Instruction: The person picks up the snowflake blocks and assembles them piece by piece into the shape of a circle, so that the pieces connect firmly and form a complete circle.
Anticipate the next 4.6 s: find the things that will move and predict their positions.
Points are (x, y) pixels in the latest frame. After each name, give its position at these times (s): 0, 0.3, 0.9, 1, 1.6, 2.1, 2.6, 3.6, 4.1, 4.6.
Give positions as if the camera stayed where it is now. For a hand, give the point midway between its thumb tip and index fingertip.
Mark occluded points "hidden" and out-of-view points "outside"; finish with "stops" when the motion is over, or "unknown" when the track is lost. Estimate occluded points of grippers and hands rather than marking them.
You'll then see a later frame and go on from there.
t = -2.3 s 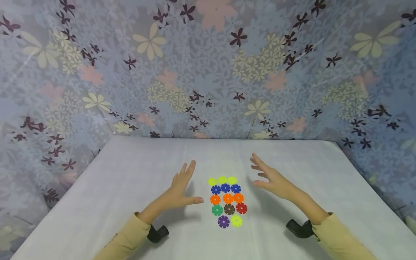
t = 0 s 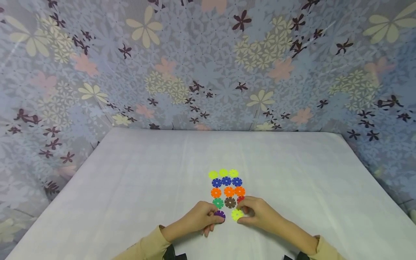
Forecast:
purple snowflake block: (220, 216) (219, 215) (217, 209) (217, 209) (218, 211) (216, 212) (215, 210) (206, 203) (206, 209) (206, 211)
lime yellow snowflake block: (237, 214) (239, 212) (227, 202) (227, 202) (225, 205) (223, 207) (222, 206) (214, 201) (213, 201) (212, 204)
left hand: (226, 221) (225, 216) (223, 208) (223, 207) (224, 209) (222, 210) (222, 207) (213, 203) stops
right hand: (241, 215) (242, 212) (233, 200) (233, 200) (232, 204) (230, 207) (230, 207) (222, 200) stops

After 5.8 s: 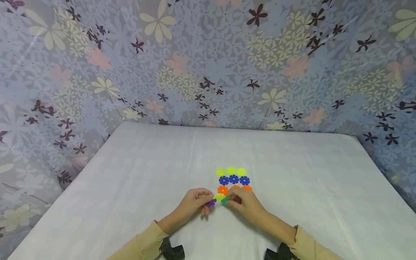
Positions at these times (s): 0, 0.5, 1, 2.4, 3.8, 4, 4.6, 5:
purple snowflake block: (211, 203) (210, 201) (210, 201) (211, 208) (205, 213) stops
lime yellow snowflake block: (219, 197) (217, 195) (218, 197) (218, 202) (211, 203) stops
green snowflake block: (226, 201) (228, 197) (228, 195) (224, 197) (215, 196) (215, 197) (213, 194) (212, 195)
right hand: (230, 200) (233, 193) (233, 191) (231, 192) (228, 201) (227, 201) (227, 191) (227, 191)

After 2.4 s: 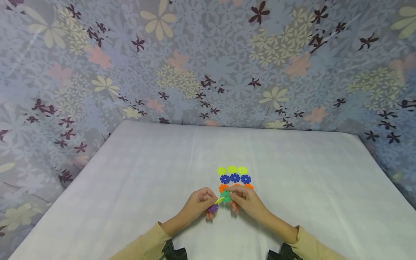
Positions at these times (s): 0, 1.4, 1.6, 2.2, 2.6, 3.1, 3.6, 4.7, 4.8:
purple snowflake block: (213, 207) (206, 212) (207, 212) (206, 209) (207, 210) (204, 210) (203, 215) (202, 211) (202, 211)
lime yellow snowflake block: (219, 201) (212, 202) (213, 202) (211, 199) (211, 199) (209, 201) (210, 205) (206, 202) (206, 202)
green snowflake block: (226, 196) (217, 195) (217, 196) (215, 193) (214, 194) (213, 195) (214, 199) (210, 194) (210, 194)
orange snowflake block: (223, 188) (224, 194) (226, 196) (225, 190) (223, 190) (222, 194) (221, 198) (218, 190) (218, 190)
left hand: (222, 199) (219, 196) (219, 197) (217, 194) (217, 194) (216, 196) (216, 200) (215, 192) (216, 192)
right hand: (232, 191) (229, 200) (228, 200) (229, 190) (228, 190) (231, 195) (230, 198) (229, 186) (229, 184)

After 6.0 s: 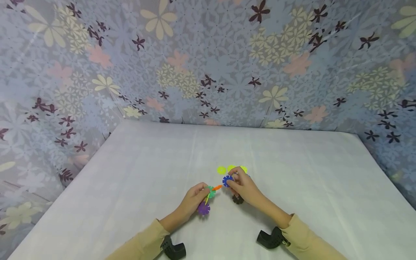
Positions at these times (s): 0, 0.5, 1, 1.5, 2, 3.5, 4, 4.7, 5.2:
purple snowflake block: (203, 209) (204, 209) (203, 209) (203, 211) (206, 213) (207, 222) (207, 222) (208, 219) (205, 224)
lime yellow snowflake block: (207, 199) (207, 199) (207, 200) (206, 201) (207, 203) (206, 211) (207, 212) (206, 209) (205, 213)
green snowflake block: (211, 192) (211, 192) (210, 193) (210, 194) (209, 198) (205, 204) (206, 204) (205, 202) (204, 206)
orange snowflake block: (217, 188) (218, 189) (218, 189) (217, 191) (214, 190) (209, 194) (209, 194) (208, 192) (208, 196)
blue snowflake block: (228, 181) (225, 185) (225, 186) (224, 189) (220, 184) (214, 188) (214, 189) (211, 186) (213, 190)
lime yellow snowflake block: (222, 170) (222, 170) (222, 170) (222, 170) (222, 170) (221, 175) (223, 180) (222, 185) (219, 188)
right hand: (232, 177) (230, 181) (231, 184) (229, 186) (225, 183) (227, 177) (226, 178) (228, 184) (226, 187)

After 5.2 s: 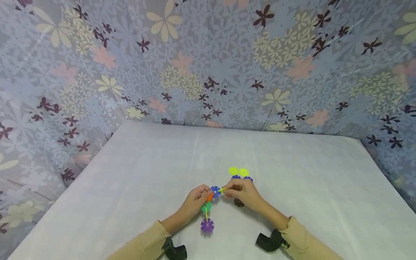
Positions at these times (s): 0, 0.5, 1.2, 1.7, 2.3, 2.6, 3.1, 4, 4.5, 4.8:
purple snowflake block: (207, 226) (209, 225) (212, 230) (212, 229) (212, 229) (212, 228) (212, 230) (213, 231) (216, 232) (216, 232)
lime yellow snowflake block: (207, 215) (207, 214) (210, 220) (208, 218) (209, 219) (209, 218) (209, 219) (209, 220) (213, 224) (212, 223)
brown snowflake block: (239, 202) (239, 202) (239, 202) (239, 200) (232, 190) (230, 189) (229, 189) (226, 189) stops
right hand: (228, 190) (228, 191) (230, 190) (241, 201) (237, 188) (237, 186) (235, 186) (233, 188) (231, 186) (239, 177)

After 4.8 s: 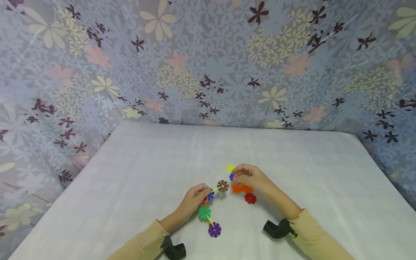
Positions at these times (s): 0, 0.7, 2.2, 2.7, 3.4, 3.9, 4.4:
purple snowflake block: (214, 230) (215, 229) (220, 226) (218, 226) (215, 231) (221, 236) (218, 239)
lime yellow snowflake block: (211, 221) (211, 221) (214, 219) (213, 219) (211, 223) (214, 229) (211, 231)
green snowflake block: (205, 212) (205, 213) (207, 211) (206, 211) (205, 215) (206, 223) (203, 223)
orange snowflake block: (206, 202) (206, 203) (207, 200) (206, 200) (206, 205) (205, 212) (203, 212)
blue snowflake block: (210, 195) (210, 195) (209, 193) (208, 193) (209, 198) (206, 204) (205, 205)
lime yellow snowflake block: (216, 190) (215, 190) (213, 186) (213, 186) (215, 191) (210, 195) (210, 196)
orange snowflake block: (237, 188) (235, 189) (230, 181) (228, 181) (229, 185) (224, 190) (224, 191)
right hand: (237, 175) (242, 188) (235, 181) (235, 182) (235, 187) (230, 191) (231, 192)

